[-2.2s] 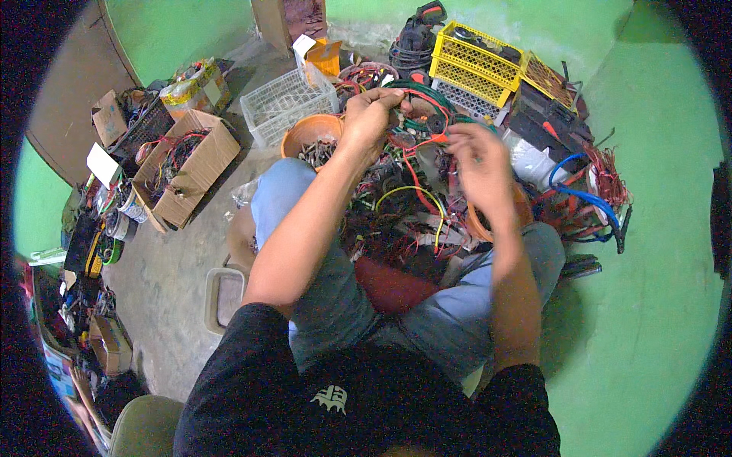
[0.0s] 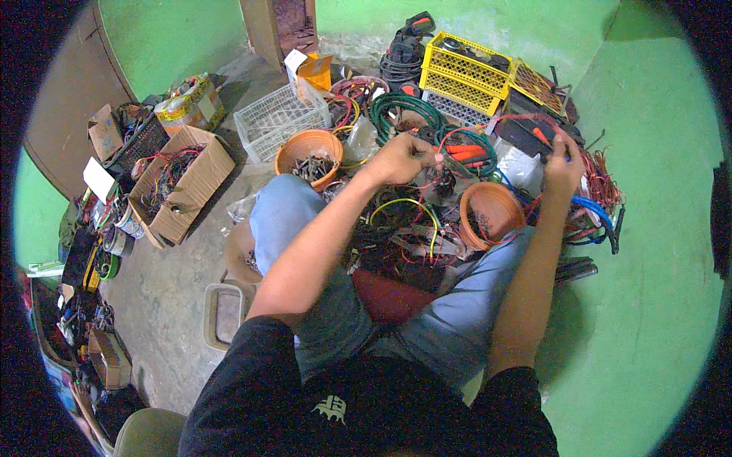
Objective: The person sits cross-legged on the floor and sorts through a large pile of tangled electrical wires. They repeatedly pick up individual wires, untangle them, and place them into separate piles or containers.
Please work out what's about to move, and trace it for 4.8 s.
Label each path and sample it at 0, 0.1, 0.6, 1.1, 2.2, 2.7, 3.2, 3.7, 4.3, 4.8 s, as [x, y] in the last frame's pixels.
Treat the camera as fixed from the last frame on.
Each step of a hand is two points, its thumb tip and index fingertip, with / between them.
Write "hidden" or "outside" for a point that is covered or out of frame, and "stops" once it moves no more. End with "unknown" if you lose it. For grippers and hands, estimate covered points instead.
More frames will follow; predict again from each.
long thin red wire: [486, 128] [447, 150] [453, 130] [433, 142] [458, 127] [430, 148] [411, 143] [434, 121] [427, 159] [441, 122]
left hand: [439, 162]/[437, 167] [438, 161]/[434, 167] [430, 148]/[421, 158] [426, 142]/[418, 151] [420, 132]/[405, 146] [425, 142]/[417, 147] [406, 121]/[392, 134] [412, 124]/[392, 136] [427, 141]/[410, 149] [411, 122]/[398, 132]
right hand: [552, 134]/[561, 125] [529, 134]/[550, 117] [519, 129]/[513, 128] [450, 151]/[449, 133] [552, 135]/[548, 128] [440, 158]/[437, 147] [546, 132]/[559, 121] [565, 141]/[561, 132] [437, 147]/[454, 108] [578, 147]/[578, 141]

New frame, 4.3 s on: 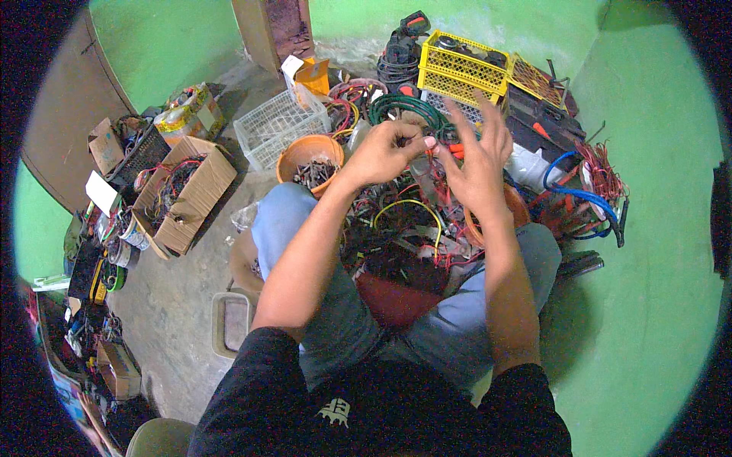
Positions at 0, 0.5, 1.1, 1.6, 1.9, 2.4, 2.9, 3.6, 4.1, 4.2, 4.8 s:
long thin red wire: [432, 160] [445, 122] [447, 124] [434, 167] [447, 123] [433, 162] [436, 131] [448, 132] [421, 131] [416, 154] [416, 155]
left hand: [432, 142]/[415, 151] [415, 123]/[402, 134] [425, 132]/[408, 143] [436, 139]/[425, 142] [416, 126]/[405, 133] [435, 138]/[422, 145] [422, 130]/[417, 129] [426, 133]/[414, 137] [413, 123]/[399, 133] [423, 128]/[406, 138] [420, 127]/[407, 136]
right hand: [442, 148]/[458, 107] [584, 143]/[584, 137] [554, 129]/[547, 125] [449, 157]/[446, 151] [579, 136]/[574, 131] [456, 149]/[450, 143] [512, 123]/[519, 109] [501, 120]/[516, 103] [455, 145]/[454, 140] [453, 136]/[455, 123] [552, 127]/[569, 119]

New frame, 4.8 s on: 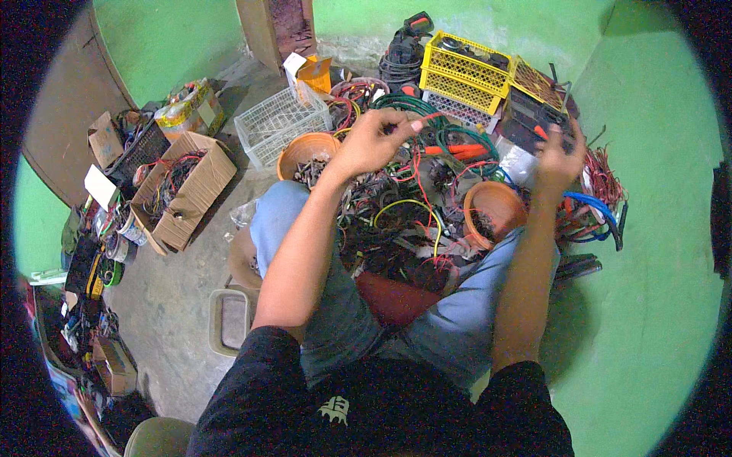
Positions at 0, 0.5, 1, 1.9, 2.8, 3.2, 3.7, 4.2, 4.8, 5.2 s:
long thin red wire: [417, 154] [441, 118] [432, 169] [421, 153] [435, 160] [451, 155] [462, 159] [452, 170] [437, 165] [428, 163]
left hand: [422, 126]/[408, 135] [423, 124]/[401, 139] [431, 133]/[414, 146] [399, 104]/[408, 105] [425, 132]/[421, 127] [437, 152]/[434, 144] [438, 130]/[436, 128] [434, 131]/[429, 133] [431, 127]/[434, 128] [423, 127]/[425, 130]
right hand: [552, 128]/[569, 121] [536, 126]/[532, 118] [452, 142]/[449, 140] [443, 148]/[452, 135] [449, 153]/[446, 153] [470, 142]/[471, 138] [456, 143]/[457, 141] [446, 147]/[445, 137] [445, 146]/[448, 140] [438, 149]/[445, 143]

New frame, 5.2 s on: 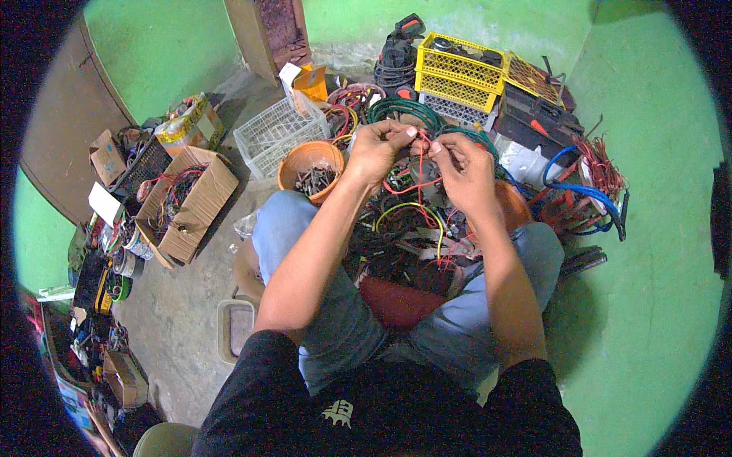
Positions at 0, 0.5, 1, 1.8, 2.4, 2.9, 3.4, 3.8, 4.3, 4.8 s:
long thin red wire: [421, 166] [416, 149] [427, 151] [429, 170] [412, 168] [400, 169] [403, 167] [395, 138] [393, 147] [404, 157]
left hand: [413, 130]/[416, 134] [406, 127]/[410, 131] [417, 126]/[416, 132] [418, 126]/[417, 135] [398, 116]/[396, 124] [377, 115]/[374, 122] [386, 123]/[378, 127] [344, 98]/[346, 107] [344, 99]/[343, 108] [366, 105]/[364, 113]
right hand: [430, 152]/[436, 145] [425, 161]/[433, 153] [431, 158]/[434, 155] [485, 145]/[464, 138] [546, 128]/[531, 123] [490, 142]/[494, 141] [392, 180]/[398, 192] [492, 141]/[487, 143] [466, 141]/[473, 119] [393, 172]/[411, 161]

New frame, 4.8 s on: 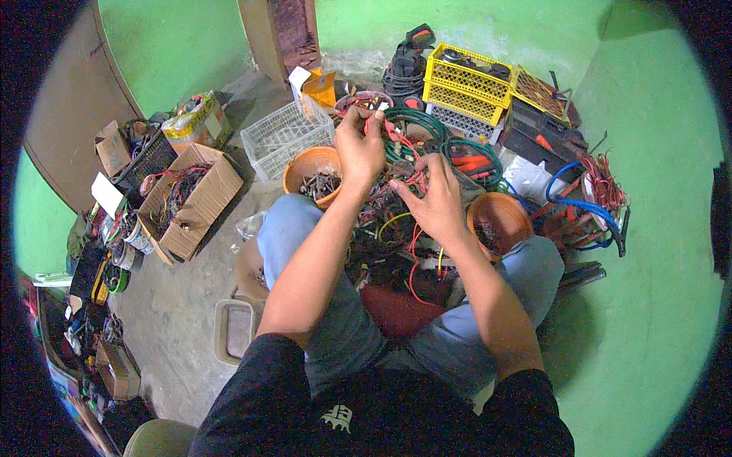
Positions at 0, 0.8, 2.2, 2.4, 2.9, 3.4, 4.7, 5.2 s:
long thin red wire: [414, 166] [418, 174] [382, 163] [402, 166] [410, 154] [408, 165] [398, 153] [408, 158]
left hand: [379, 112]/[376, 119] [383, 118]/[383, 126] [344, 110]/[345, 118] [363, 109]/[366, 117] [365, 105]/[365, 114] [382, 111]/[381, 115] [351, 99]/[353, 109] [374, 102]/[374, 112]
right hand: [403, 180]/[421, 169] [414, 181]/[403, 186] [472, 150]/[475, 142] [412, 183]/[414, 174] [575, 158]/[583, 153] [410, 180]/[412, 165] [580, 146]/[578, 141] [416, 176]/[411, 144]

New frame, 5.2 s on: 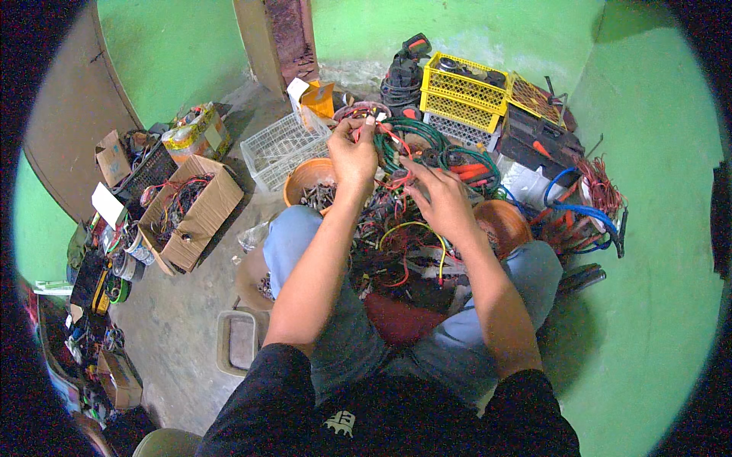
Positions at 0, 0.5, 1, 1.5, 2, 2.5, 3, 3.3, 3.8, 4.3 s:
left hand: [373, 117]/[373, 126] [354, 114]/[354, 124] [372, 120]/[374, 129] [357, 114]/[361, 124] [374, 120]/[377, 127] [379, 123]/[382, 131] [363, 120]/[365, 130] [376, 122]/[378, 133] [381, 124]/[383, 132] [362, 119]/[364, 128]
right hand: [416, 189]/[410, 158] [566, 154]/[566, 145] [415, 189]/[413, 175] [565, 160]/[576, 146] [420, 193]/[423, 186] [413, 200]/[418, 187] [555, 151]/[554, 155] [463, 168]/[474, 137] [418, 194]/[419, 205] [574, 158]/[575, 153]

